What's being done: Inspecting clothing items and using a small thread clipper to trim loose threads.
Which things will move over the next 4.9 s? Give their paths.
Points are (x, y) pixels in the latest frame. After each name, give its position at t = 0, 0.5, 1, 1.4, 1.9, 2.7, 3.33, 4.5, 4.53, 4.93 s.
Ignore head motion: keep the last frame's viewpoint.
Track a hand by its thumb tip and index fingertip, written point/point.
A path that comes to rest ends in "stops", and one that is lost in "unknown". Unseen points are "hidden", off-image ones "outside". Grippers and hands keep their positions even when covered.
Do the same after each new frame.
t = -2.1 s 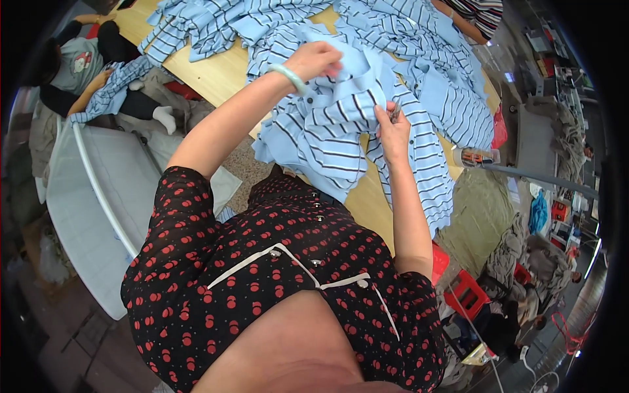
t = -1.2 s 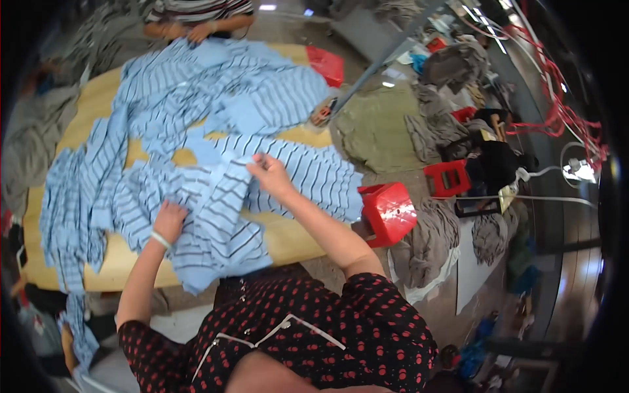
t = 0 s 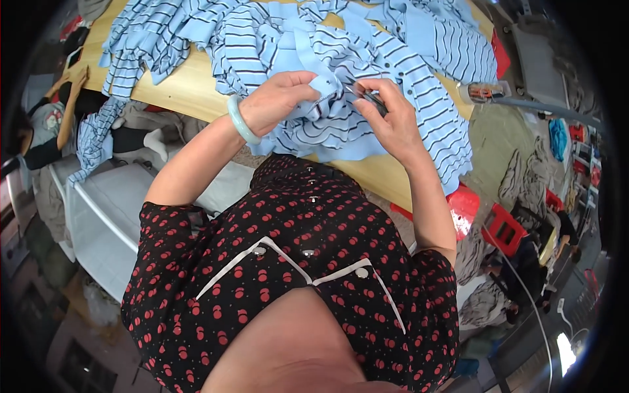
small metal thread clipper: (371, 99) (360, 95) (370, 92) (360, 96) (380, 87) (362, 89) (378, 81) (363, 79) (363, 80) (368, 78)
left hand: (319, 95)/(335, 93) (322, 97)/(335, 94) (322, 98)/(340, 94) (323, 90)/(338, 89) (316, 81)/(325, 82) (320, 79)/(327, 82) (318, 84)/(320, 87) (328, 76)/(341, 80) (328, 76)/(341, 81) (335, 80)/(344, 86)
right hand: (360, 102)/(364, 88) (349, 103)/(350, 85) (359, 99)/(361, 82) (341, 103)/(347, 70) (366, 83)/(376, 67) (349, 94)/(355, 82) (354, 83)/(359, 58) (353, 90)/(353, 72) (353, 89)/(353, 72) (354, 87)/(357, 64)

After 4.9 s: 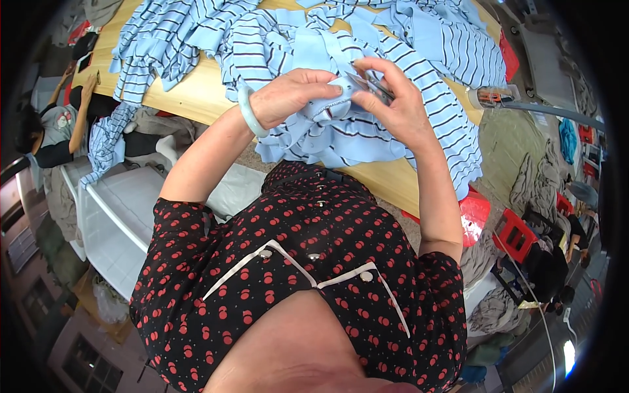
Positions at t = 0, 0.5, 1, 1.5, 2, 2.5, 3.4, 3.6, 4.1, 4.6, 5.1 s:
small metal thread clipper: (372, 86) (388, 78) (364, 85) (368, 80) (394, 74) (364, 79) (413, 121) (382, 141) (377, 136) (381, 154) (365, 180)
light blue striped polo shirt: (324, 108) (328, 101) (324, 106) (324, 105) (329, 102) (324, 102) (318, 97) (314, 96) (313, 102) (333, 116) (331, 126)
left hand: (339, 89)/(349, 95) (325, 78)/(336, 84) (332, 77)/(341, 81) (335, 82)/(343, 86) (326, 87)/(333, 83) (331, 71)/(337, 74) (176, 65)/(171, 66) (293, 119)/(288, 112) (315, 135)/(309, 116) (359, 141)/(355, 134) (311, 159)/(307, 162)
right hand: (359, 96)/(361, 72) (370, 78)/(377, 63) (350, 93)/(357, 77) (355, 90)/(361, 65) (370, 75)/(378, 52) (356, 86)/(362, 67) (402, 117)/(407, 113) (375, 142)/(380, 129) (365, 142)/(368, 135) (367, 162)/(375, 129) (359, 196)/(359, 177)

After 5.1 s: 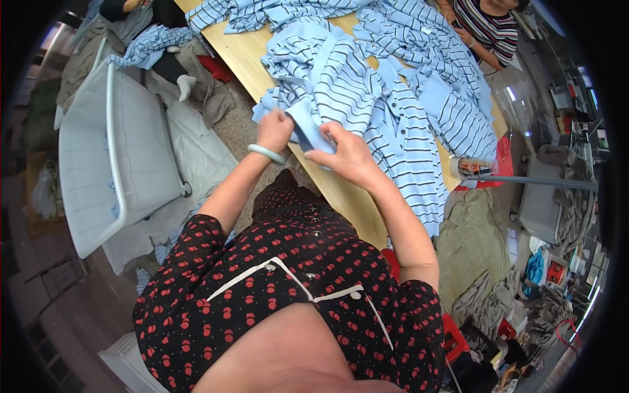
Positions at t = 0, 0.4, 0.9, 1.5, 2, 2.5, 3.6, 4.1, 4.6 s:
small metal thread clipper: (329, 140) (343, 137) (304, 152) (289, 170) (308, 124) (301, 109) (287, 96) (253, 62) (144, 146)
light blue striped polo shirt: (324, 88) (322, 93) (326, 110) (315, 120) (304, 100) (302, 95) (215, 162) (169, 151) (120, 214)
left hand: (294, 114)/(290, 115) (316, 132)/(316, 118) (296, 176)/(304, 173) (344, 78)/(337, 60) (322, 59)/(304, 45) (331, 60)/(318, 55) (188, 170)/(202, 149) (108, 170)/(118, 161) (114, 184)/(120, 183)
right hand: (318, 149)/(325, 138) (309, 155)/(306, 149) (281, 185)/(272, 177) (271, 207)/(262, 196) (285, 141)/(282, 137) (279, 125)/(275, 122) (265, 100)/(269, 102) (228, 70)/(242, 68) (137, 171)/(135, 144)

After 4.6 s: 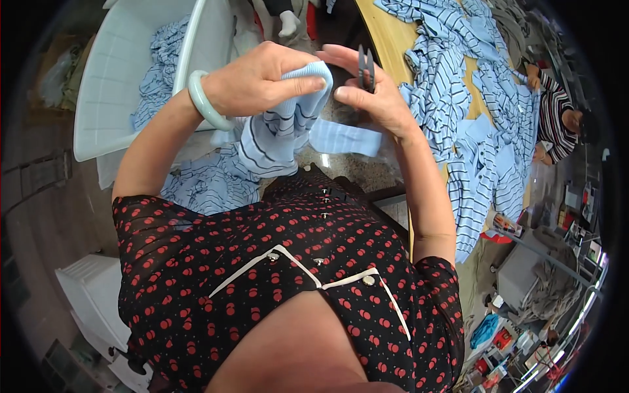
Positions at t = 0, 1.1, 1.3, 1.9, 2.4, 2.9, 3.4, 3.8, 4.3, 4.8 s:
small metal thread clipper: (366, 70) (368, 34) (479, 3) (441, 57) (387, 205) (432, 294) hidden hidden hidden (443, 172)
light blue striped polo shirt: (285, 128) (296, 78) (312, 50) (318, 107) (348, 195) (413, 269) (467, 360) (523, 312) (507, 175) (507, 175)
light blue striped polo shirt: (435, 88) (435, 88) (435, 88) (435, 88) (435, 88) (435, 88) (435, 88) (435, 88) (429, 112) (433, 113)
left hand: (319, 82)/(313, 87) (242, 40)/(253, 28) outside (267, 28)/(272, 22) (318, 166)/(329, 162) (438, 274)/(436, 277) (469, 308)/(470, 304) (430, 161)/(425, 163) (387, 109)/(379, 98) (400, 103)/(396, 105)
right hand: (340, 89)/(334, 54) (372, 41)/(369, 27) (438, 5)/outside (425, 69)/(423, 51) (383, 207)/(384, 199) (424, 289)/(428, 287) (469, 355)/(477, 352) (533, 304)/(543, 298) (440, 177)/(447, 169) (434, 168)/(441, 163)

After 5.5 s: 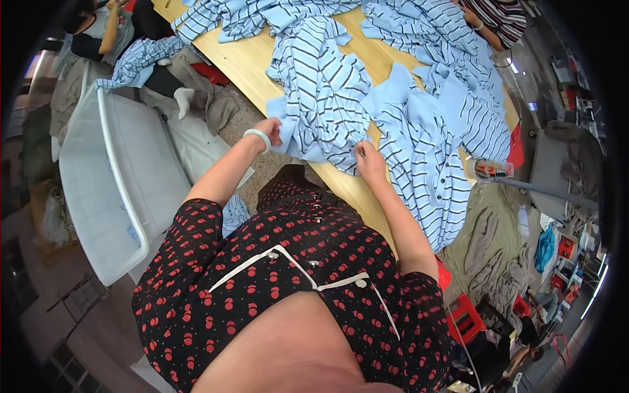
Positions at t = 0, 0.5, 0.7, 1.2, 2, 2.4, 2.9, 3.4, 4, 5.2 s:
small metal thread clipper: (361, 151) (414, 122) (461, 97) (547, 103) (535, 85) (527, 166) (536, 223) (512, 217) (456, 189) hidden
light blue striped polo shirt: (322, 98) (329, 98) (378, 72) (422, 64) (377, 21) (397, 109) (405, 132) (376, 85) (343, 105) (341, 100)
left hand: (279, 121)/(278, 128) (296, 94)/(288, 82) (327, 103)/(319, 68) (354, 78)/(335, 50) outside (339, 129)/(340, 130) (317, 79)/(314, 88) outside (307, 4)/(311, 6) (313, 105)/(322, 110)
right hand: (350, 154)/(355, 150) (382, 134)/(383, 136) (459, 76)/(453, 79) (569, 83)/(564, 82) (549, 69)/(544, 77) (529, 163)/(523, 159) (522, 235)/(519, 226) (506, 213)/(506, 207) (453, 179)/(453, 181) (431, 131)/(441, 129)

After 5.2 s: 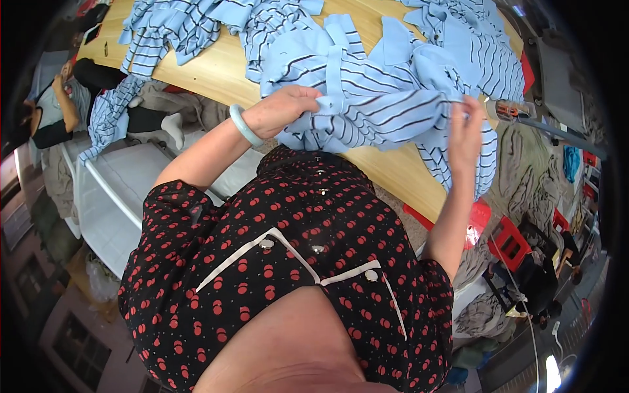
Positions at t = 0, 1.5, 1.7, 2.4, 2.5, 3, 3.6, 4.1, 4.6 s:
small metal thread clipper: hidden (368, 99) (399, 92) (406, 82) (395, 88) (377, 91) (382, 99) (385, 86) (370, 87)
light blue striped polo shirt: (349, 98) (315, 88) (328, 84) (338, 85) (340, 91) (334, 96) (330, 99) (328, 98) (325, 96)
left hand: (320, 114)/(331, 115) (314, 96)/(325, 88) (318, 95)/(335, 92) (332, 81)/(356, 74) (334, 77)/(354, 74) (340, 86)/(355, 89) (344, 93)/(356, 97) (325, 78)/(335, 86) (333, 78)/(342, 87)
right hand: (457, 108)/(466, 101) (355, 117)/(356, 90) (380, 103)/(381, 75) (395, 88)/(403, 69) (384, 95)/(390, 76) (368, 102)/(370, 83) (360, 103)/(365, 73) (369, 88)/(378, 68) (356, 95)/(366, 76)

